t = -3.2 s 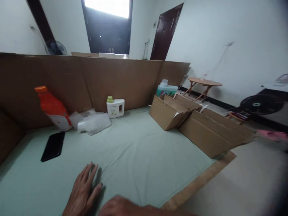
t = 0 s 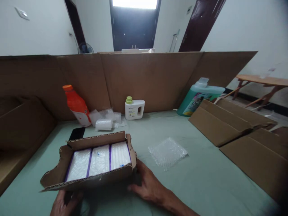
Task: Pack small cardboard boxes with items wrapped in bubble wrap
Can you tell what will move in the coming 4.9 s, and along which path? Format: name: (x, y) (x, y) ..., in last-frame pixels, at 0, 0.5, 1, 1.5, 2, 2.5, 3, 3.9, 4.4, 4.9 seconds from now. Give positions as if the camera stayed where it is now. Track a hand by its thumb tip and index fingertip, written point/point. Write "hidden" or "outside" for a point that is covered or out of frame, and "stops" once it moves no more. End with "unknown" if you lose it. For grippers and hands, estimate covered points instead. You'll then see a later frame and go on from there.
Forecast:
cardboard box of white tissue packs: (92, 165) (115, 136) (116, 137) (117, 135) (115, 144) (115, 144) (115, 144) (116, 139) stops
bubble wrap sheet: (167, 153) (167, 153) (160, 161) (145, 181) (145, 181) (147, 201) outside (122, 200) (127, 200) (121, 206)
left hand: (79, 186)/(77, 181) (103, 153)/(98, 141) (98, 195)/(99, 179) (102, 153)/(96, 140) (94, 175)/(87, 159) outside/(119, 178) outside (99, 162)/(92, 145) outside/(103, 204) (84, 208)/(89, 194)
right hand: (130, 188)/(128, 158) (142, 151)/(141, 140) (164, 157)/(158, 156) (135, 147)/(136, 139) (146, 174)/(146, 169) (171, 207)/(168, 211) outside/(201, 206) (139, 152)/(139, 143) unknown

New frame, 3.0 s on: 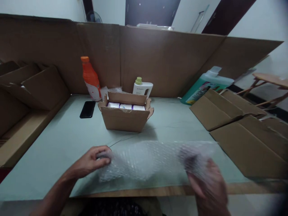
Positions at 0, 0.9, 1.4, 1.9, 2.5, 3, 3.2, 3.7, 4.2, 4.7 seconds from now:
bubble wrap sheet: (153, 160) (129, 150) (132, 151) (128, 152) (129, 151) (129, 151) (126, 152) (127, 153) (120, 154) (123, 154)
left hand: (113, 160)/(113, 160) (111, 125)/(106, 114) (110, 159)/(114, 151) (101, 151)/(104, 145) (106, 130)/(102, 119) (108, 133)/(103, 122) (112, 150)/(114, 139) (104, 162)/(109, 154) (115, 159)/(112, 145) (108, 152)/(107, 139)
right hand: (194, 154)/(186, 153) (145, 122)/(145, 116) unknown

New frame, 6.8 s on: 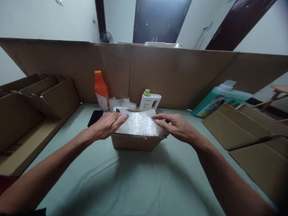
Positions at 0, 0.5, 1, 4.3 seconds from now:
cardboard box of white tissue packs: (136, 135) (136, 135) (136, 135) outside
bubble wrap sheet: (137, 123) (138, 126) (140, 124) outside
left hand: (127, 117)/(126, 121) (130, 123)/(121, 128) unknown
right hand: (156, 120)/(151, 119) (154, 127)/(154, 132) (158, 121)/(157, 125) (51, 138)/(48, 126)

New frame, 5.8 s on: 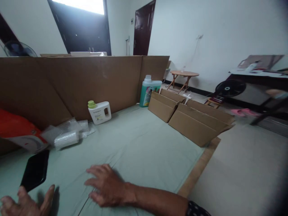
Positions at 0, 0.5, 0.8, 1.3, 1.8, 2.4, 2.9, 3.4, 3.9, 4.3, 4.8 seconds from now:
cardboard box with red snack bags: (200, 124) (200, 124) (164, 141) (95, 174) (98, 135) (105, 131) (102, 132) stops
long bubble wrap strip: (67, 140) (67, 140) (67, 140) (67, 140) (67, 140) (64, 133) (53, 205) (89, 193) (105, 179) (111, 181) (116, 180)
small bubble wrap roll: (67, 140) (67, 140) (67, 140) (67, 140) (67, 140) (62, 134) outside outside outside outside outside

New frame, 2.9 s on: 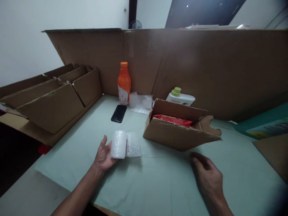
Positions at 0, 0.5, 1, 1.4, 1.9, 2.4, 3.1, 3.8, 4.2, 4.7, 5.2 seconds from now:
cardboard box with red snack bags: (178, 127) (178, 127) (178, 127) (178, 127) (178, 127) (178, 127) (163, 136) (159, 130) (161, 124) stops
long bubble wrap strip: (126, 145) (150, 163) (169, 169) (164, 174) (160, 173) (152, 169) (161, 174) (157, 176) (158, 176) (152, 181) (153, 211)
small bubble wrap roll: (119, 145) (134, 165) (129, 171) (120, 169) (124, 158) (141, 108) (132, 114) stops
left hand: (108, 133)/(124, 136) (116, 148)/(117, 137) (132, 157)/(138, 150) (113, 147)/(118, 147) (122, 155)/(125, 152) (139, 108)/(136, 96) (142, 146)/(141, 132) (121, 154)/(121, 145) (141, 135)/(140, 124) (117, 156)/(116, 156) (146, 155)/(155, 147)
right hand: (192, 157)/(192, 155) (154, 159)/(152, 155) (192, 169)/(192, 163) (208, 178)/(208, 175) (187, 177)/(188, 171) (188, 180)/(188, 173) (177, 156)/(181, 149) (195, 186)/(196, 180) (176, 144)/(174, 137) (197, 213)/(194, 207) unknown

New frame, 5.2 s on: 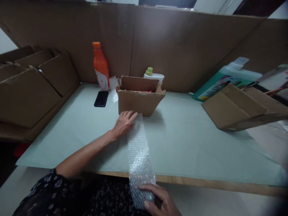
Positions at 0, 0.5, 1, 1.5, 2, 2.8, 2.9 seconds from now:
long bubble wrap strip: (140, 159) (135, 143) (133, 141) (130, 141) (131, 141) (130, 154) (135, 154)
left hand: (131, 125)/(137, 118) (126, 154)/(127, 141) (128, 157)/(130, 142) (124, 152)/(126, 143) (124, 145)/(127, 137) (125, 150)/(121, 139) (130, 150)/(126, 137)

